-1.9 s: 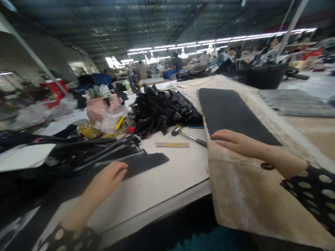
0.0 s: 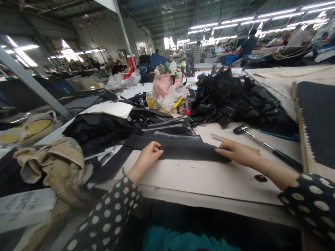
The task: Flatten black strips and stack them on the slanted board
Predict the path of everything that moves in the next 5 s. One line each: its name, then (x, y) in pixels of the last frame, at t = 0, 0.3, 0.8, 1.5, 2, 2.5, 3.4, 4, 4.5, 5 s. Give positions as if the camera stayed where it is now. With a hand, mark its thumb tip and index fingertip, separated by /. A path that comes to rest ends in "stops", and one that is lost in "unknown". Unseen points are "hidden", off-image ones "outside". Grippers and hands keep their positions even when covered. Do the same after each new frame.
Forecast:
black fabric strip: (186, 151) (187, 150) (186, 151) (185, 151) (185, 151) (186, 152) (184, 153) (184, 153) (179, 146) (215, 149)
left hand: (163, 151)/(161, 147) (163, 150)/(161, 147) (163, 150)/(161, 148) (163, 150)/(161, 149) (163, 150)/(161, 149) (161, 150)/(159, 147) (160, 151)/(159, 147) (160, 151)/(159, 147) (159, 153)/(159, 153) (192, 148)/(186, 137)
right hand: (216, 150)/(221, 155) (215, 151)/(221, 156) (215, 152)/(222, 155) (219, 155)/(220, 148) (219, 155)/(219, 150) (217, 154)/(217, 152) (217, 156)/(217, 151) (217, 155)/(217, 146) (217, 156)/(210, 146) (292, 163)/(285, 161)

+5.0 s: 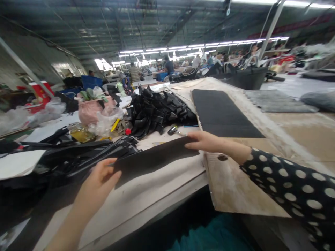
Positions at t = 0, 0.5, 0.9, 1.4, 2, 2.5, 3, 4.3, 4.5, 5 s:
black fabric strip: (153, 158) (234, 147) (231, 139) (229, 140) (226, 139) (226, 140) (230, 139) (229, 137) (228, 136) (219, 137)
left hand: (121, 172)/(116, 162) (212, 142)/(214, 141) (213, 135)/(214, 135) (212, 134)/(212, 135) (212, 135)/(211, 135) (212, 135)/(212, 135) (214, 136)/(217, 137) (230, 149)/(231, 147) (235, 149)/(231, 145) (187, 170)/(187, 164)
right hand: (186, 147)/(186, 147) (271, 143)/(271, 139) (266, 136)/(267, 134) (262, 138)/(264, 136) (261, 136)/(263, 134) (261, 137)/(264, 134) (267, 139)/(267, 134) (268, 140)/(255, 136) (258, 143)/(247, 137) (241, 142)/(235, 139)

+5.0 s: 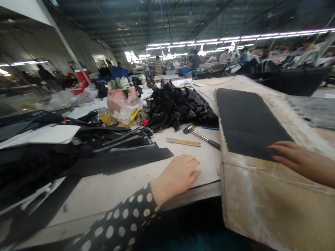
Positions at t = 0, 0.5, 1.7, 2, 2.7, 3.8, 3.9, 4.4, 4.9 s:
black fabric strip: (131, 160) (137, 159) (145, 161) (145, 160) (148, 161) (148, 161) (147, 162) (146, 162) (145, 158)
left hand: (200, 173)/(200, 167) (112, 176)/(117, 171) (112, 173)/(112, 169) (105, 172)/(106, 172) (112, 170)/(109, 168) (114, 170)/(111, 169) (113, 170)/(111, 168) (113, 170)/(111, 167) (108, 171)/(107, 171)
right hand: (272, 158)/(265, 152) (156, 157)/(155, 157) (159, 161)/(155, 156) (159, 161)/(157, 158) (157, 159)/(164, 161) (161, 158)/(166, 157) (163, 159)/(167, 155) (166, 159)/(167, 152) (166, 159)/(162, 151)

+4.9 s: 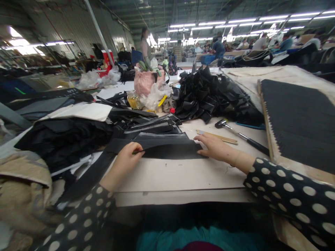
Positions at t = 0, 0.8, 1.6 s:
right hand: (199, 151)/(194, 142) (197, 151)/(197, 149) (197, 152)/(197, 147)

